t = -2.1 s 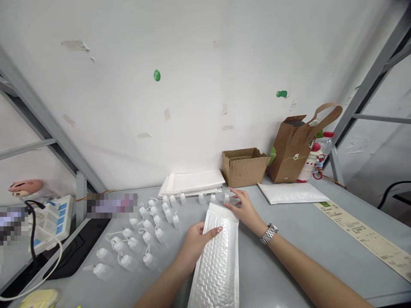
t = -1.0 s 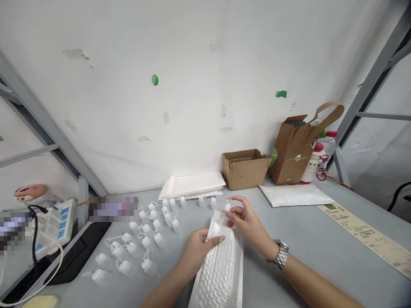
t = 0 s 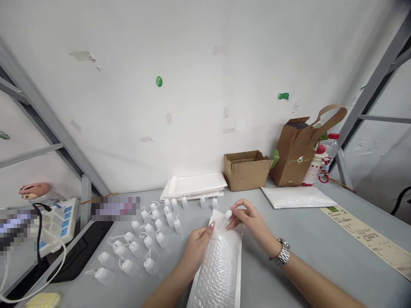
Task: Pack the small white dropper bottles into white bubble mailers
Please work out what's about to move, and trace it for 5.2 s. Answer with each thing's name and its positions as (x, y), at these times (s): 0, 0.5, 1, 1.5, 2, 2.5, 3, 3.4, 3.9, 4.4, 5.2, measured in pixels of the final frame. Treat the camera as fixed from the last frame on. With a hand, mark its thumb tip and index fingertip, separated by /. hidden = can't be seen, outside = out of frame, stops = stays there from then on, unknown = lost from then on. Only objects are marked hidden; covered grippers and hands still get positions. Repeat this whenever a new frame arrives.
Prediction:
left hand: (215, 224)/(213, 241) (212, 221)/(214, 238) (217, 225)/(211, 242) (218, 225)/(209, 242) (217, 225)/(213, 242) (216, 224)/(213, 240) (218, 226)/(214, 242) (214, 222)/(213, 240) (213, 222)/(214, 238) (212, 221)/(209, 239) (223, 229)/(224, 232)
right hand: (231, 206)/(235, 210) (237, 204)/(237, 208) (232, 209)/(238, 214) (231, 211)/(236, 213) (229, 212)/(233, 204) (226, 214)/(228, 217) (222, 228)/(224, 239) (221, 230)/(225, 240) (227, 219)/(225, 210) (228, 213)/(231, 218) (231, 207)/(235, 215)

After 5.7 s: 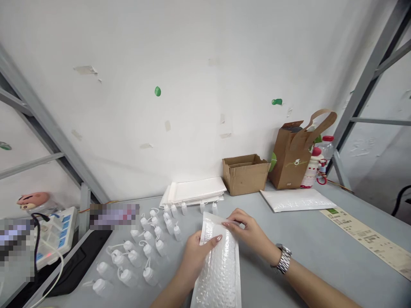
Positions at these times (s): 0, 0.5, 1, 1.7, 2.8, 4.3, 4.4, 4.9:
left hand: (221, 234)/(218, 235) (219, 233)/(217, 233) (217, 228)/(216, 235) (214, 227)/(214, 235) (208, 225)/(208, 237) (211, 226)/(208, 240) stops
right hand: (225, 221)/(227, 229) (226, 216)/(228, 228) (223, 226)/(220, 228) (222, 238)/(212, 231) (221, 232)/(231, 238) (220, 232)/(233, 238) (219, 231)/(233, 237) (221, 236)/(234, 240)

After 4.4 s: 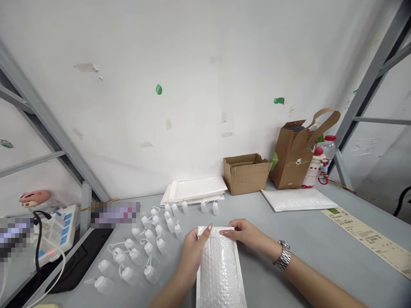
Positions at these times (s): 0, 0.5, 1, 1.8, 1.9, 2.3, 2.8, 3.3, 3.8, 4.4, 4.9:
white bubble mailer: (219, 270) (218, 271) (218, 270) (317, 196) (332, 190) (310, 197) (302, 196) stops
white bubble mailer: (198, 187) (198, 187) (198, 187) (198, 187) (198, 187) (198, 187) (198, 187) (194, 189) (196, 181) (216, 229) (228, 242)
left hand: (211, 225)/(208, 238) (212, 226)/(206, 239) (210, 224)/(209, 235) (213, 223)/(220, 232) (215, 224)/(220, 232) (217, 227)/(220, 234) (218, 230)/(222, 236) (217, 229)/(220, 234) (217, 229)/(219, 233) (202, 220)/(198, 210) (211, 224)/(209, 217)
right hand: (220, 230)/(234, 236) (221, 235)/(235, 239) (221, 233)/(229, 236) (355, 202)/(359, 199) (357, 198)/(361, 190) (288, 204)/(276, 201) (244, 198)/(238, 192) (213, 192)/(212, 188) (218, 178)/(215, 180) (238, 210)/(247, 220) (230, 230)/(230, 233)

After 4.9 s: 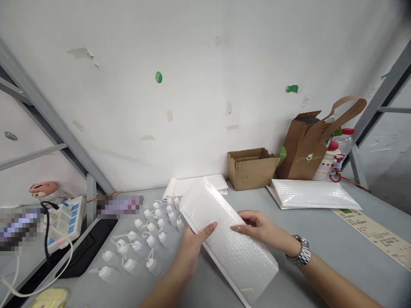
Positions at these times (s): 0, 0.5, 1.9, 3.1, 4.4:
small white dropper bottle: hidden hidden hidden (219, 204) (227, 212)
white bubble mailer: (231, 240) (234, 215) (197, 185) stops
white bubble mailer: (222, 256) (216, 241) (240, 254) (231, 275) (226, 273)
left hand: (214, 221)/(211, 213) (215, 223)/(215, 217) (235, 253)/(228, 219) (231, 245)/(225, 232) (224, 232)/(217, 222)
right hand: (234, 228)/(233, 231) (244, 202)/(249, 211) (218, 222)/(215, 197) (224, 210)/(224, 196) (229, 209)/(229, 212)

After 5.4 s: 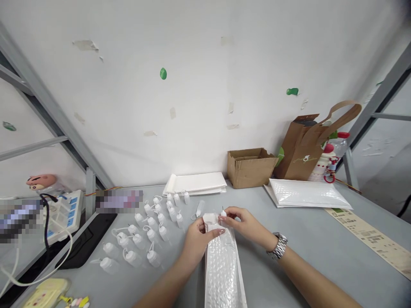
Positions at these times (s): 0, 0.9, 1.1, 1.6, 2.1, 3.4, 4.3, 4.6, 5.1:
white bubble mailer: (223, 265) (215, 264) (215, 264) (215, 264) (215, 264) (219, 263) stops
left hand: (225, 230)/(218, 221) (210, 214)/(212, 225) (210, 214)/(211, 226) (210, 214)/(211, 225) (211, 214)/(212, 225) (216, 219)/(217, 230) (217, 221)/(217, 232) (217, 221)/(215, 233) (208, 214)/(209, 224)
right hand: (221, 215)/(227, 225) (222, 212)/(221, 211) (222, 214)/(220, 214) (221, 214)/(223, 211) (220, 215)/(224, 227) (220, 218)/(228, 233) (218, 221)/(226, 233) (219, 220)/(227, 233) (221, 214)/(223, 222)

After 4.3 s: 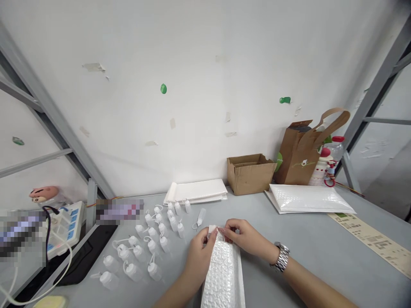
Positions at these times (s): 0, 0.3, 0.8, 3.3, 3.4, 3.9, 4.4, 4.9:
white bubble mailer: (223, 273) (223, 273) (222, 271) (220, 269) (218, 271) (218, 270) (218, 260) (213, 232)
left hand: (218, 229)/(219, 241) (218, 229)/(217, 242) (208, 222)/(210, 233) (207, 235)/(204, 226) (209, 238)/(206, 226) (210, 235)/(211, 228) (199, 224)/(209, 221) (224, 248)/(211, 226)
right hand: (219, 229)/(228, 242) (220, 228)/(229, 242) (222, 222)/(225, 230) (228, 267)/(219, 255) (228, 266)/(219, 255) (227, 265)/(218, 255) (227, 269)/(218, 255) (228, 255)/(222, 256)

